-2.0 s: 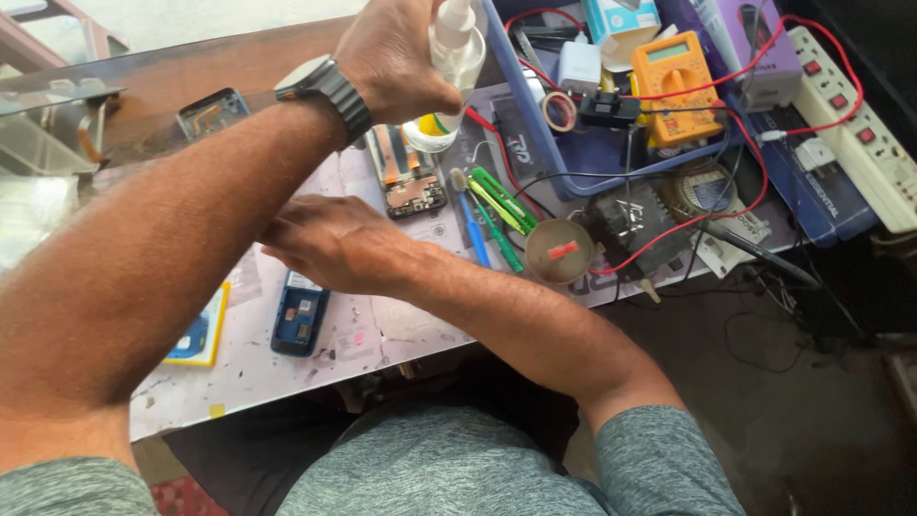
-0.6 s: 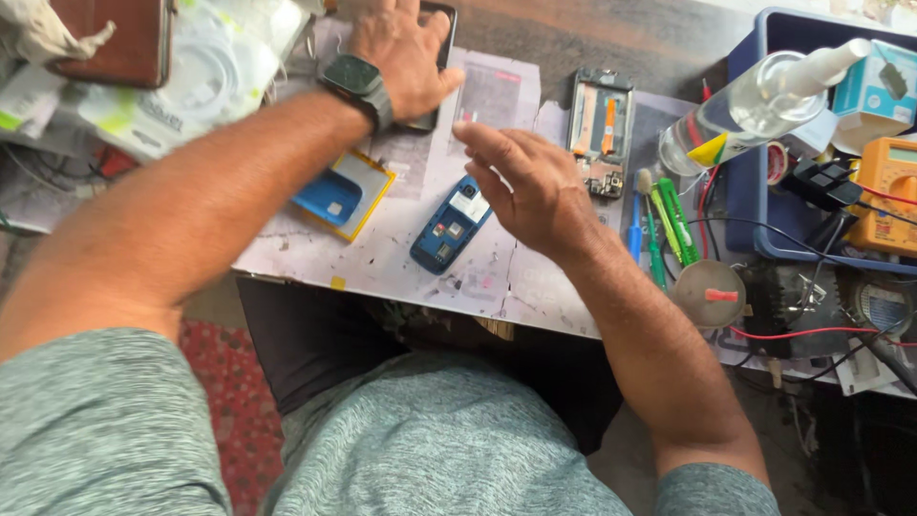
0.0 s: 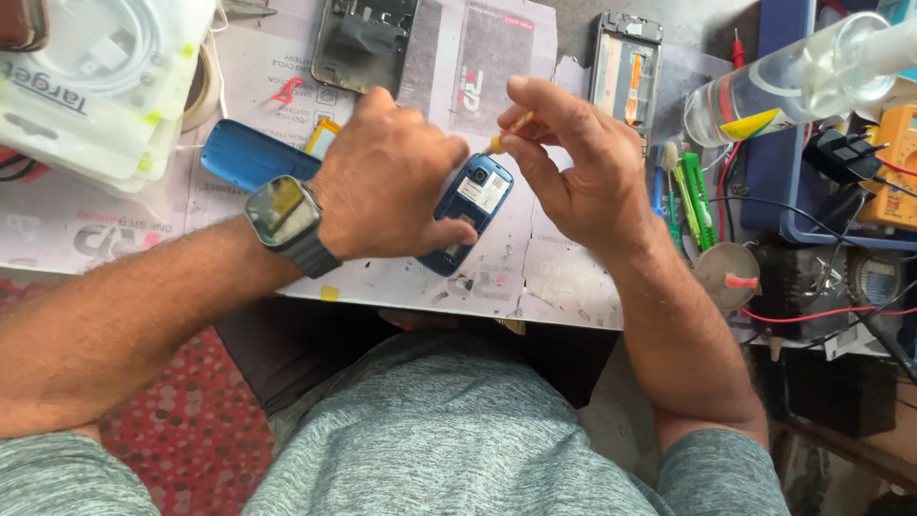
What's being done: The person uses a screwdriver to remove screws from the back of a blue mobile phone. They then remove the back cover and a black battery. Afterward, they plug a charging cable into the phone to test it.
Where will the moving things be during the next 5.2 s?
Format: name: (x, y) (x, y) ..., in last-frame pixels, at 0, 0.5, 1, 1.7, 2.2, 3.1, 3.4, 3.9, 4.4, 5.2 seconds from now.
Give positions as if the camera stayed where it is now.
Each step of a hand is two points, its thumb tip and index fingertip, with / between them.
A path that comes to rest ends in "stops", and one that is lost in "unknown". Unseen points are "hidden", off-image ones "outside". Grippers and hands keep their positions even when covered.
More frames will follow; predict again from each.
left hand: (466, 238)/(444, 171) (463, 221)/(441, 177) (467, 217)/(438, 177) (471, 220)/(444, 178) (473, 221)/(448, 174) (481, 228)/(455, 183) (485, 229)/(459, 181) (483, 229)/(458, 180) (479, 230)/(455, 179) (470, 226)/(443, 180)
right hand: (506, 135)/(518, 78) (501, 142)/(512, 86) (499, 142)/(509, 83) (505, 134)/(509, 75) (509, 136)/(510, 88) (531, 137)/(534, 90) (519, 149)/(524, 94) (519, 144)/(524, 92) (519, 148)/(526, 87) (512, 134)/(517, 85)

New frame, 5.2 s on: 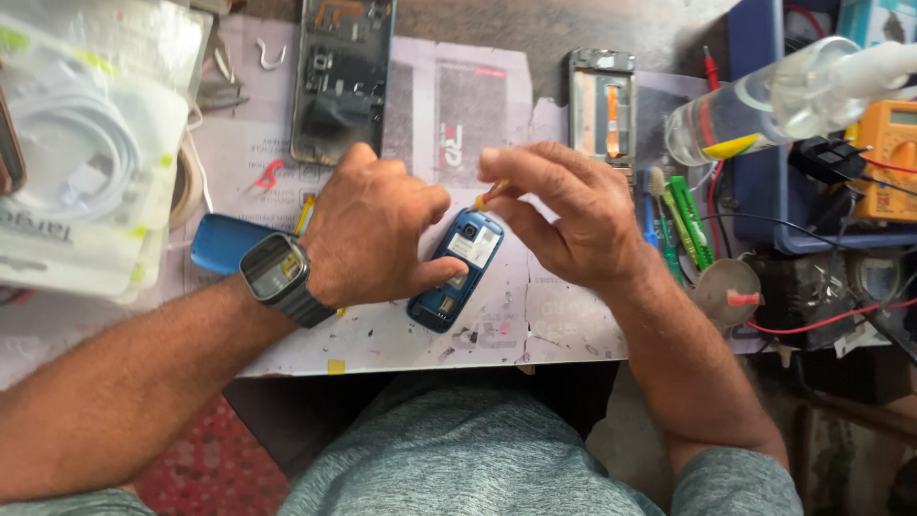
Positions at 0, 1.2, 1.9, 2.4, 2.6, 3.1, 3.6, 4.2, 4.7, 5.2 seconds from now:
yellow and red screwdriver: (497, 192) (487, 181) (487, 189) (484, 182) (555, 195) (546, 256) (542, 258) (576, 222) (574, 218) (569, 217)
left hand: (457, 273)/(424, 231) (454, 270)/(416, 227) (456, 271)/(415, 231) (460, 260)/(424, 223) (462, 260)/(422, 222) (449, 239)/(427, 214) (445, 234)/(448, 226) (489, 262)/(476, 245) (485, 238)/(475, 240) (481, 235)/(471, 242)
right hand: (488, 192)/(488, 149) (471, 189)/(475, 138) (466, 193)/(474, 140) (466, 190)/(478, 139) (542, 205)/(564, 149) (532, 272)/(548, 219) (536, 268)/(554, 214) (587, 239)/(637, 169) (588, 234)/(636, 166) (577, 236)/(621, 167)

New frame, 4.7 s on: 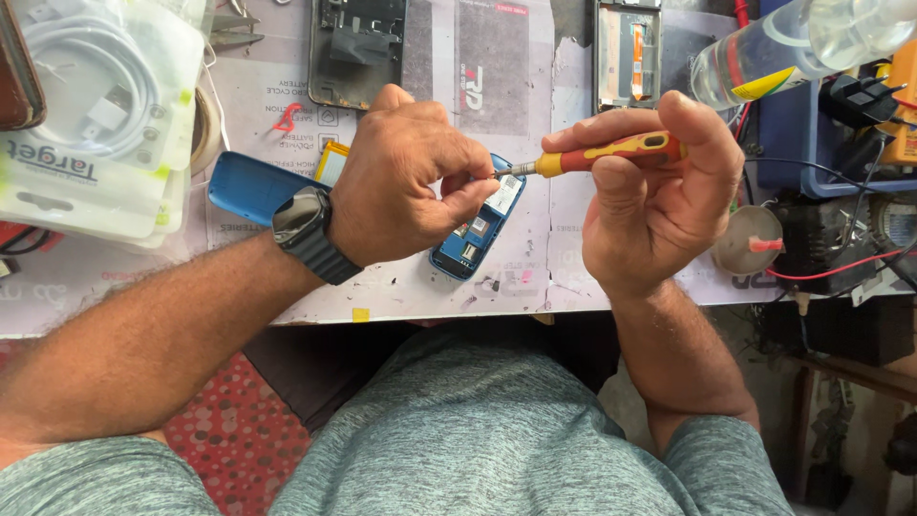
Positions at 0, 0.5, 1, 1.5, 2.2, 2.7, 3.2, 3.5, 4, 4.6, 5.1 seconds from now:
yellow and red screwdriver: (595, 156) (589, 156) (581, 152) (576, 153) (508, 191) (496, 193) (477, 200) (468, 200) (456, 213) stops
blue mobile phone: (479, 218) (479, 218) (479, 218) (479, 218) (445, 220) stops
left hand: (494, 187)/(484, 188) (490, 184)/(479, 190) (488, 189)/(471, 195) (483, 194)/(464, 176) (427, 251)/(472, 175) (422, 254)/(465, 178) (419, 257)/(457, 184) (423, 261)/(470, 180) (428, 263)/(468, 184) (424, 261)/(470, 188) (427, 269)/(467, 189)
right hand: (608, 174)/(668, 95) (597, 177)/(651, 97) (587, 174)/(640, 90) (575, 166)/(632, 99) (511, 202)/(540, 147) (498, 203)/(523, 149) (463, 211)/(482, 161) (458, 204)/(464, 155) (446, 226)/(443, 175) (461, 209)/(451, 162) (452, 211)/(441, 173)

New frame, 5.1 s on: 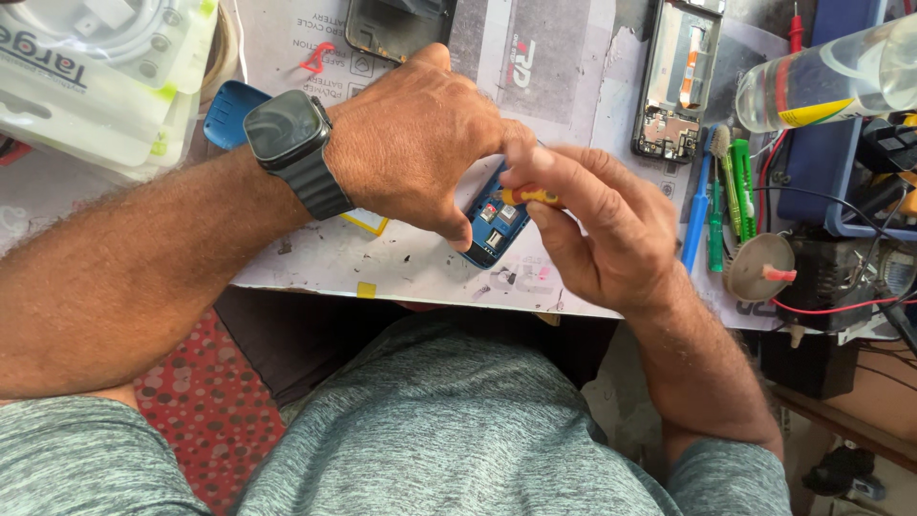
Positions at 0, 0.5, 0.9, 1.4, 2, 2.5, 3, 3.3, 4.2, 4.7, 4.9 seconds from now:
yellow and red screwdriver: (530, 195) (533, 191) (523, 201) (525, 202) (507, 207) (515, 191) (523, 193) (513, 197) (515, 191) hidden hidden
blue mobile phone: (504, 205) (502, 208) (503, 208) (502, 209) (499, 213) (501, 209) (505, 211) (500, 210) (502, 211) (519, 208) (525, 211)
left hand: (465, 251)/(523, 174) (462, 249)/(514, 171) (464, 256)/(535, 169) (464, 260)/(533, 161) (461, 254)/(503, 166) (458, 254)/(495, 164) (457, 254)/(506, 171) (458, 253)/(508, 164) (461, 250)/(526, 167) (477, 248)/(537, 160) (477, 250)/(552, 159)
right hand: (522, 195)/(534, 152) (518, 203)/(536, 153) (508, 212)/(523, 158) (509, 223)/(526, 164) (493, 223)/(515, 172) (501, 208)/(524, 155) (516, 200)/(520, 154) (506, 210)/(522, 163) (516, 193)/(527, 151) (510, 218)/(538, 167) (512, 214)/(528, 161)

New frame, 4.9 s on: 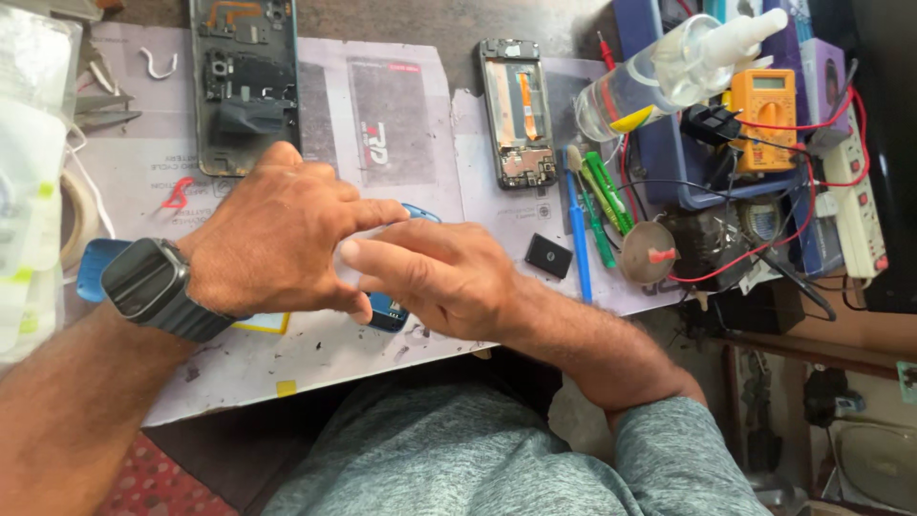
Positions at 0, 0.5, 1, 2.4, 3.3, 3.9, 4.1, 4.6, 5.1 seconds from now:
blue mobile phone: (400, 268) (399, 265) (399, 266) (398, 293) (396, 285) (384, 281) stops
left hand: (366, 317)/(408, 216) (364, 316)/(407, 210) (371, 318)/(406, 222) (366, 340)/(410, 235) (370, 342)/(410, 234) (356, 331)/(393, 236) stops
right hand: (369, 282)/(351, 239) (382, 280)/(360, 251) (379, 273)/(359, 242) (379, 292)/(365, 258) (373, 310)/(351, 271) (389, 260)/(373, 216) (384, 262)/(367, 221) (392, 250)/(380, 205) (378, 262)/(366, 220)

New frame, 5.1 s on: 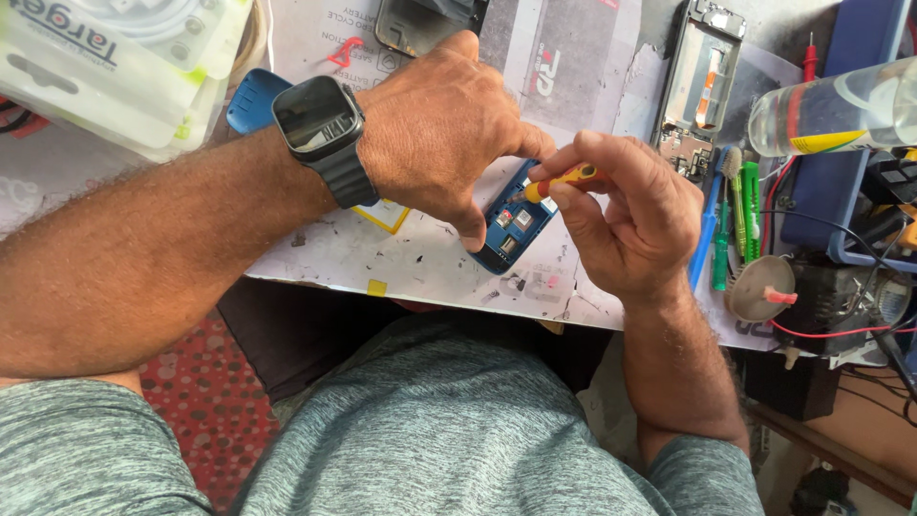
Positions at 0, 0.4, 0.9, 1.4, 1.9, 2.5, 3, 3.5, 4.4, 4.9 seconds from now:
yellow and red screwdriver: (562, 181) (543, 203) (540, 197) (537, 203) (548, 195) (626, 212) (688, 226) (653, 231) (706, 213) (693, 204)
blue mobile phone: (519, 214) (514, 215) (512, 215) (512, 218) (517, 219) (545, 224) (536, 209) stops
left hand: (471, 253)/(546, 168) (471, 256)/(534, 167) (470, 257)/(544, 171) (470, 254)/(530, 174) (473, 252)/(553, 168) (489, 250)/(553, 175) (472, 247)/(548, 156) (517, 176)/(527, 151) (569, 212)/(561, 181) (564, 194)/(562, 185)
right hand: (551, 187)/(582, 133) (529, 205)/(556, 162) (526, 197)/(552, 159) (526, 203)/(542, 163) (545, 203)/(559, 162) (558, 205)/(593, 141) (653, 229)/(738, 176) (625, 242)/(694, 192) (696, 226)/(814, 186) (675, 218)/(794, 173)

